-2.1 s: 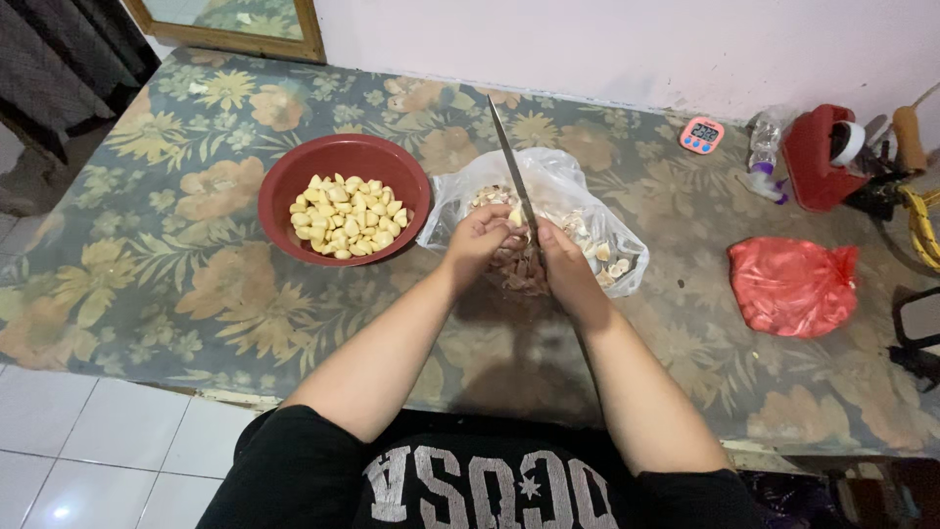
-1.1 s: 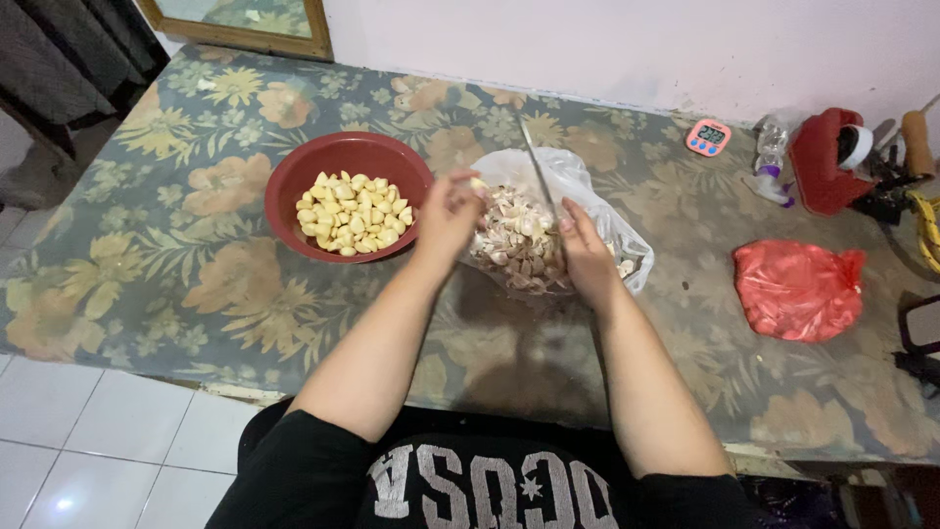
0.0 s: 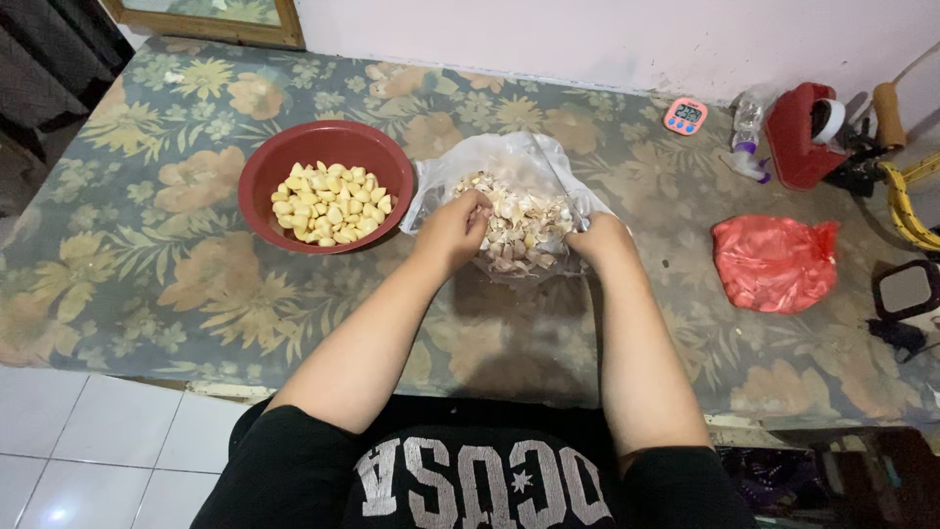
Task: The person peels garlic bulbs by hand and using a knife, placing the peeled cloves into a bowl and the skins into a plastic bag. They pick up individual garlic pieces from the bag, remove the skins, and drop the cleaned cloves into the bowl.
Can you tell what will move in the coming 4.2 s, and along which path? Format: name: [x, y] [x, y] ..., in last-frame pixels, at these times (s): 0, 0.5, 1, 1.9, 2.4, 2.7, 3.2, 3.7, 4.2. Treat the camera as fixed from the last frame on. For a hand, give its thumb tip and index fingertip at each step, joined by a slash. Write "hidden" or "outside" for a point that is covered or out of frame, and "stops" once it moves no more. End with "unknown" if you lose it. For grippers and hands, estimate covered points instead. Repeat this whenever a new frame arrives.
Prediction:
long kitchen knife: [570, 203] [589, 156] [526, 170] [488, 196] [483, 195] [481, 192] [485, 186] [506, 172] [498, 179]
garlic clove: [571, 237] [557, 215] [510, 219] [493, 208] [488, 213] [486, 210] [492, 213] [500, 212] [500, 212]
left hand: [487, 215]/[486, 208] [497, 224]/[501, 210] [507, 223]/[514, 218] [492, 211]/[489, 207] [487, 211]/[488, 207] [487, 210]/[484, 210] [491, 216]/[491, 209] [497, 219]/[497, 216] [498, 213]/[499, 206]
right hand: [569, 240]/[582, 228] [564, 215]/[568, 202] [516, 230]/[516, 223] [518, 228]/[505, 200] [509, 232]/[509, 202] [508, 228]/[507, 203] [507, 222]/[508, 201] [530, 206]/[511, 209] [523, 212]/[508, 209]

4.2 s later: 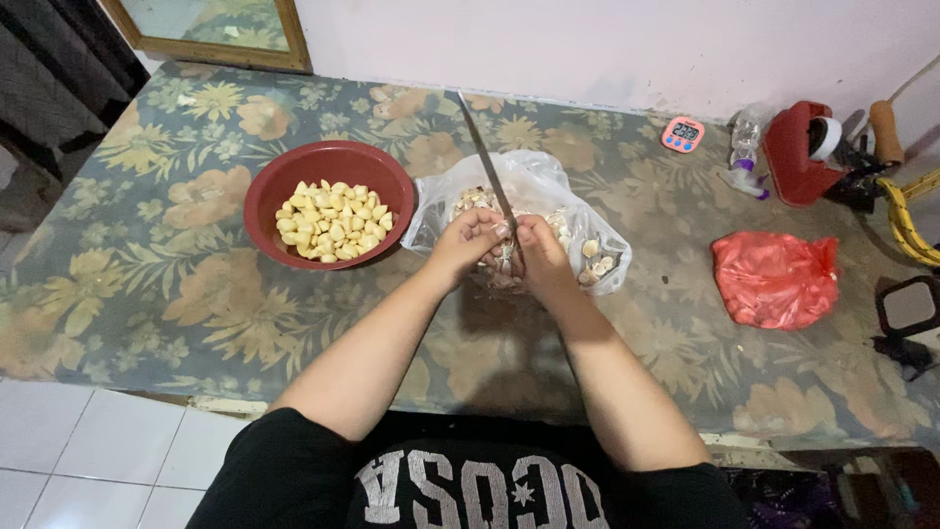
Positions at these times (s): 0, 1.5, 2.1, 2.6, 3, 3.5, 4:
long kitchen knife: [501, 197] [527, 190] [498, 197] [527, 198] [556, 191] [582, 199] [604, 207]
garlic clove: [502, 229] [510, 227] [501, 220] [502, 219] [477, 209] hidden hidden
left hand: [500, 230]/[502, 223] [505, 241]/[512, 213] [500, 234]/[500, 206] [496, 231]/[502, 202] [480, 224]/[474, 196] [507, 243]/[508, 224] [501, 231]/[500, 227]
right hand: [525, 229]/[510, 226] [540, 220]/[530, 217] [521, 234]/[512, 219] [546, 215]/[533, 261] [573, 214]/[550, 214] [596, 249]/[615, 246] [591, 236]/[606, 236]

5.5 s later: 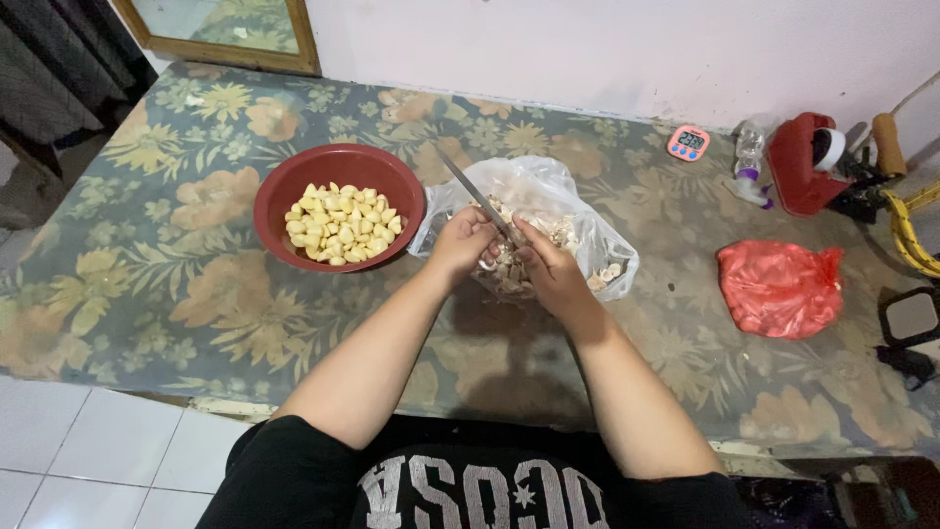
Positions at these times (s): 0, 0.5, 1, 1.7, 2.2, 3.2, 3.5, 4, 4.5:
long kitchen knife: [495, 217] [497, 218] [532, 203] [521, 203] [498, 213] [495, 221] [506, 205] [496, 218] [510, 208]
garlic clove: [495, 228] [501, 235] [514, 228] [510, 225] [504, 226] [503, 234] [511, 230] stops
left hand: [494, 229]/[494, 223] [503, 235]/[504, 230] [512, 231]/[515, 221] [507, 228]/[508, 217] stops
right hand: [518, 252]/[517, 222] [522, 252]/[523, 228] [553, 229]/[527, 226] [546, 232]/[531, 220] [530, 252]/[518, 226] [524, 254]/[520, 228] [530, 244]/[521, 228] [525, 255]/[517, 231] [534, 242]/[518, 226]

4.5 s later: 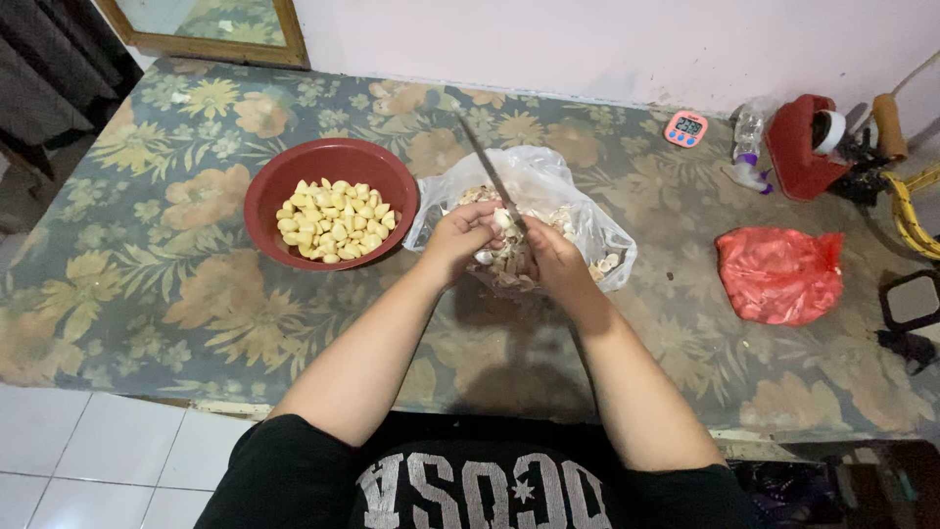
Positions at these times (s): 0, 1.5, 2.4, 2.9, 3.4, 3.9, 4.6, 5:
long kitchen knife: [505, 200] [515, 197] [611, 212] [602, 220] [554, 186] [531, 196] [497, 212] [494, 209]
garlic clove: [502, 219] [425, 182] hidden hidden hidden hidden hidden hidden
garlic clove: hidden hidden hidden [596, 257] [533, 231] [502, 226] stops
left hand: [496, 224]/[503, 205] [432, 185]/[432, 171] [441, 186]/[444, 187] [459, 193]/[462, 195] [530, 253]/[530, 226] [505, 228]/[511, 215] [497, 227]/[498, 222] [496, 225]/[497, 223]
right hand: [529, 234]/[513, 217] [536, 227]/[529, 216] [611, 251]/[625, 251] [598, 261]/[611, 256] [544, 231]/[536, 226] [550, 223]/[528, 222] [525, 245]/[516, 218] [518, 243]/[515, 219]

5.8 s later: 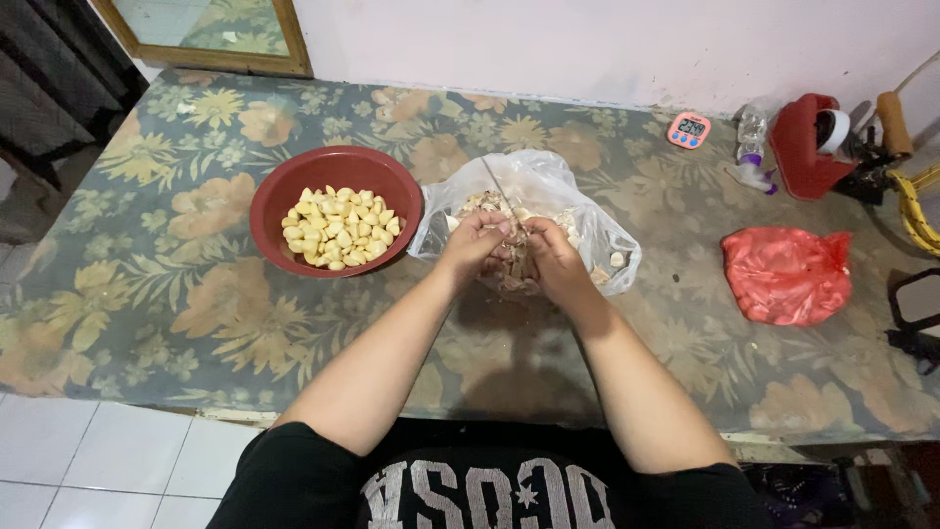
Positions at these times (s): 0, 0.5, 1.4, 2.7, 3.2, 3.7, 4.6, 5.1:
long kitchen knife: [513, 215] [518, 193] [497, 205] [514, 200] [552, 192] [620, 208] [615, 175] [565, 191]
garlic clove: [508, 228] [515, 233] [502, 225] [493, 224] [334, 179] [362, 184] hidden hidden
garlic clove: hidden hidden hidden hidden hidden [615, 259] [591, 222] [542, 241]
left hand: [506, 227]/[504, 220] [509, 246]/[508, 218] [501, 233]/[492, 200] [488, 233]/[487, 213] [349, 168]/[337, 166] [383, 168]/[375, 164] [488, 236]/[481, 225] [488, 232]/[486, 222]
right hand: [533, 235]/[523, 225] [540, 229]/[531, 222] [524, 241]/[512, 226] [534, 233]/[524, 221] [572, 211]/[558, 206] [614, 247]/[631, 257] [590, 225]/[601, 226] [547, 241]/[546, 244]

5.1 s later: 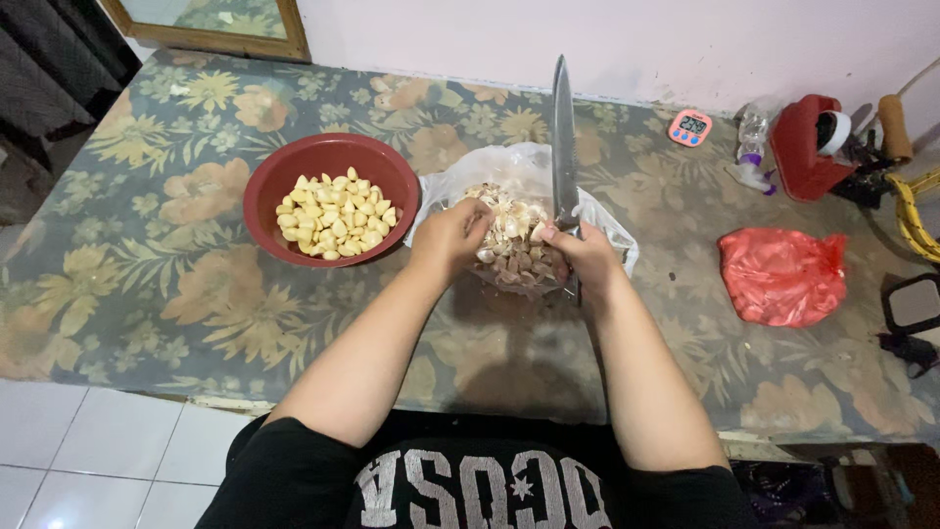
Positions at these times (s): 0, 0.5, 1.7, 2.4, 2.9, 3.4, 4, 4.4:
long kitchen knife: [566, 182] [546, 190] [486, 203] [491, 204] [487, 203] [488, 202] [532, 183] [525, 185]
garlic clove: [540, 232] [528, 234] [501, 228] [503, 229] [503, 230] [503, 233] [511, 232] [512, 225]
left hand: [486, 222]/[485, 213] [518, 249]/[527, 231] [501, 232]/[493, 226] [503, 230]/[496, 229] [505, 234]/[501, 228] [505, 238]/[498, 232] [510, 235]/[503, 233] [499, 226]/[508, 219]
right hand: [545, 232]/[544, 236] [533, 236]/[530, 246] [520, 240]/[511, 219] [527, 242]/[509, 222] [519, 241]/[513, 219] [512, 235]/[513, 216] [554, 211]/[533, 233] [543, 214]/[527, 224]

